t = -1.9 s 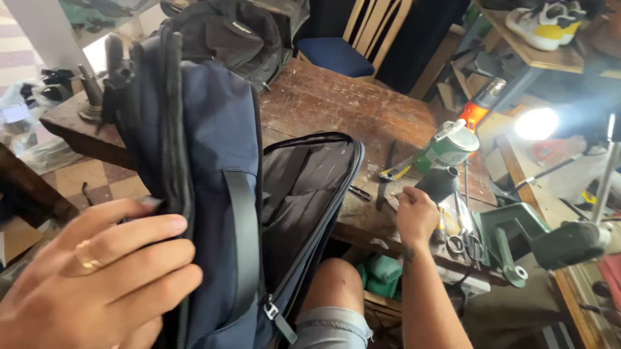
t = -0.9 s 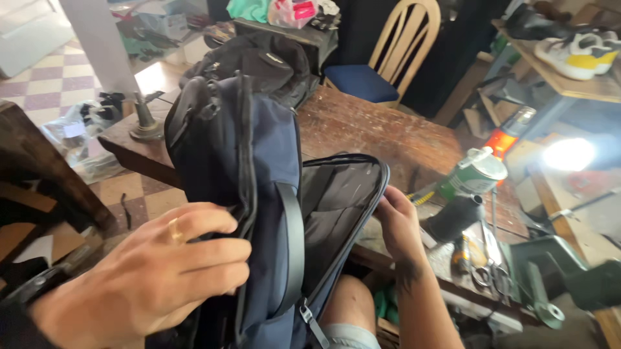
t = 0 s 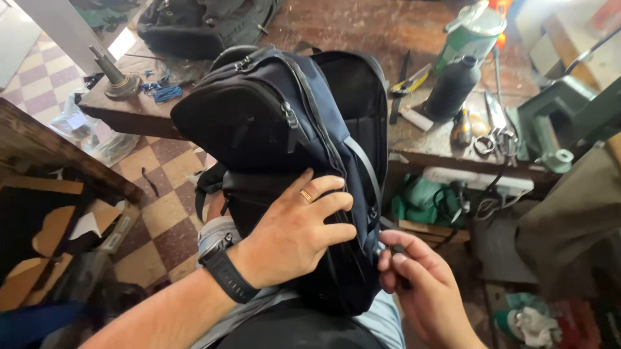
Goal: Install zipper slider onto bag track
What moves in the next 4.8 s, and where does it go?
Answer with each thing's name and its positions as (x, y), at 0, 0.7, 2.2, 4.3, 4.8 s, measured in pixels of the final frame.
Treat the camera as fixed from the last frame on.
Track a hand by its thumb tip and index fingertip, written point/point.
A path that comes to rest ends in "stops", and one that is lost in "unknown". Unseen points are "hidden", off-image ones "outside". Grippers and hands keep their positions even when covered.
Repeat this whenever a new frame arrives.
navy and black backpack: (291, 165) (314, 164) (307, 167) hidden (297, 169)
zipper slider with black pull tab: (399, 254) (381, 285) (374, 309) hidden hidden
left hand: (328, 226)/(348, 237) (362, 263)/(357, 273) (373, 313)/(370, 313) unknown
right hand: (395, 261)/(383, 240) (384, 293)/(378, 277) (373, 321)/(386, 292) outside/(346, 267) (356, 327)/(364, 303)

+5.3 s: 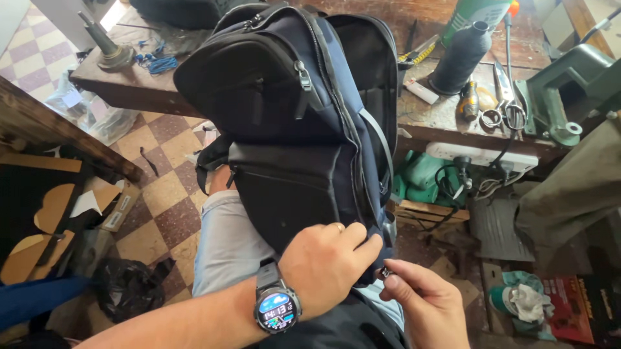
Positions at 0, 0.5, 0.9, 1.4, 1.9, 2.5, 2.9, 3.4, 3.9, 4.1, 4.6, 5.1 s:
zipper slider with black pull tab: (384, 273) (384, 263) (390, 254) (386, 256) (386, 257) (385, 257) (383, 254) (379, 253) hidden hidden hidden (383, 253)
left hand: (359, 254)/(363, 251) (364, 250)/(369, 255) (375, 249)/(383, 242) (374, 248)/(382, 244) (368, 249)/(382, 245) (363, 251)/(382, 248) (361, 254)/(382, 249) (357, 244)/(375, 240) (373, 249)/(378, 247) (373, 247)/(376, 244) (369, 238)/(373, 238) (370, 235)/(374, 236)
right hand: (388, 282)/(389, 264) (392, 275)/(388, 256) (389, 264)/(401, 250) (383, 266)/(391, 258) (382, 268)/(392, 259) (381, 268)/(389, 260) (381, 266)/(389, 256) (379, 265)/(386, 255) (375, 260)/(381, 252) (374, 256)/(382, 248) (372, 255)/(381, 249) (371, 252)/(381, 245)

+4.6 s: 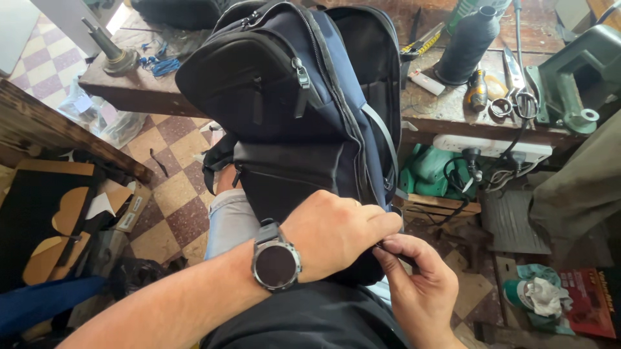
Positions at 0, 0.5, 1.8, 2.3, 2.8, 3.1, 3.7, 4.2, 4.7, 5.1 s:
navy and black backpack: (303, 138) (305, 138) (315, 140) stops
zipper slider with black pull tab: hidden (389, 249) (391, 240) (389, 243) (391, 238) (390, 239) (390, 238) (387, 238) stops
left hand: (375, 234)/(378, 234) (375, 231)/(380, 233) (378, 216)/(390, 211) (375, 219)/(395, 208) (380, 218)/(395, 213) (380, 217)/(394, 218) (375, 217)/(390, 222) (373, 217)/(390, 223) (369, 239)/(388, 231) (375, 231)/(386, 228)
right hand: (378, 252)/(387, 245) (377, 248)/(387, 241) (380, 244)/(391, 238) (380, 246)/(390, 239) (382, 241)/(389, 234) (382, 241)/(388, 235) (379, 240)/(390, 233) (379, 239)/(388, 233) (377, 242)/(390, 236) (378, 247)/(392, 238)

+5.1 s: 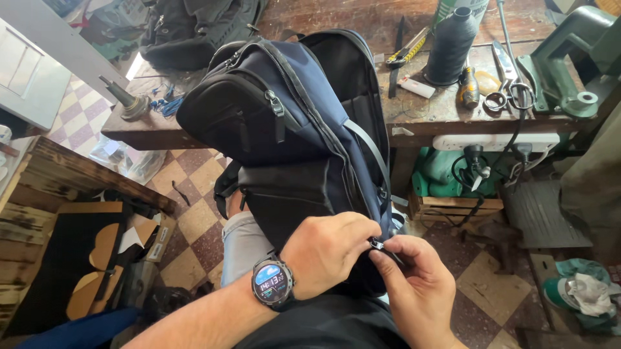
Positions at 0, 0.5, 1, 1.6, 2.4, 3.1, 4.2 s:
left hand: (366, 240)/(376, 236) (374, 234)/(381, 217) (364, 232)/(380, 209) (365, 233)/(382, 215) (358, 229)/(378, 232) (362, 228)/(380, 223) (360, 245)/(370, 245)

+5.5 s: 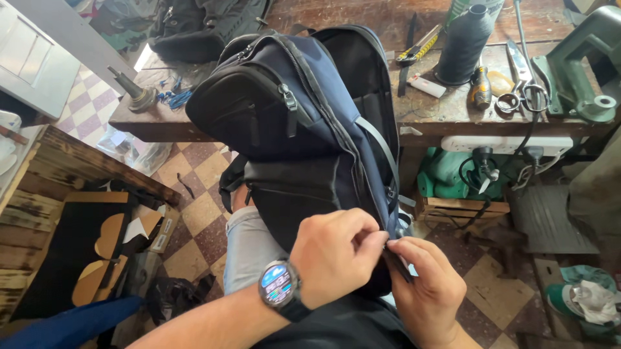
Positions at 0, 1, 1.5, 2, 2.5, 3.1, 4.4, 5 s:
right hand: (389, 251)/(393, 245) (386, 250)/(396, 243) (385, 247)/(394, 241) (386, 248)/(395, 240) (385, 247)/(392, 242) (383, 250)/(394, 244) (379, 245)/(396, 230) (390, 246)/(392, 231)

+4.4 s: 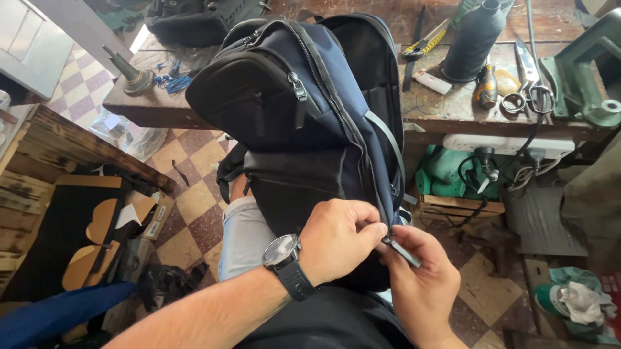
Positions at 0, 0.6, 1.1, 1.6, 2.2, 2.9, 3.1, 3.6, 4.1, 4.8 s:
zipper slider with black pull tab: (399, 249) (403, 247) (390, 231) (391, 218) (389, 223) (376, 227) (379, 225) (386, 224) (396, 220) (398, 222)
left hand: (381, 227)/(379, 241) (376, 238)/(382, 242) (385, 228)/(384, 231) (382, 219)/(380, 220) (380, 225)/(392, 220) (370, 231)/(377, 227) (375, 228)/(379, 226) (378, 232)/(384, 226) (385, 230)/(387, 224) (387, 231)/(389, 226)
right hand: (380, 243)/(398, 228) (391, 245)/(394, 230) (391, 242)/(393, 233) (395, 243)/(400, 231) (393, 234)/(409, 221) (395, 231)/(402, 221) (396, 232)/(406, 219) (398, 230)/(410, 223) (403, 230)/(415, 221) (402, 228)/(416, 218)

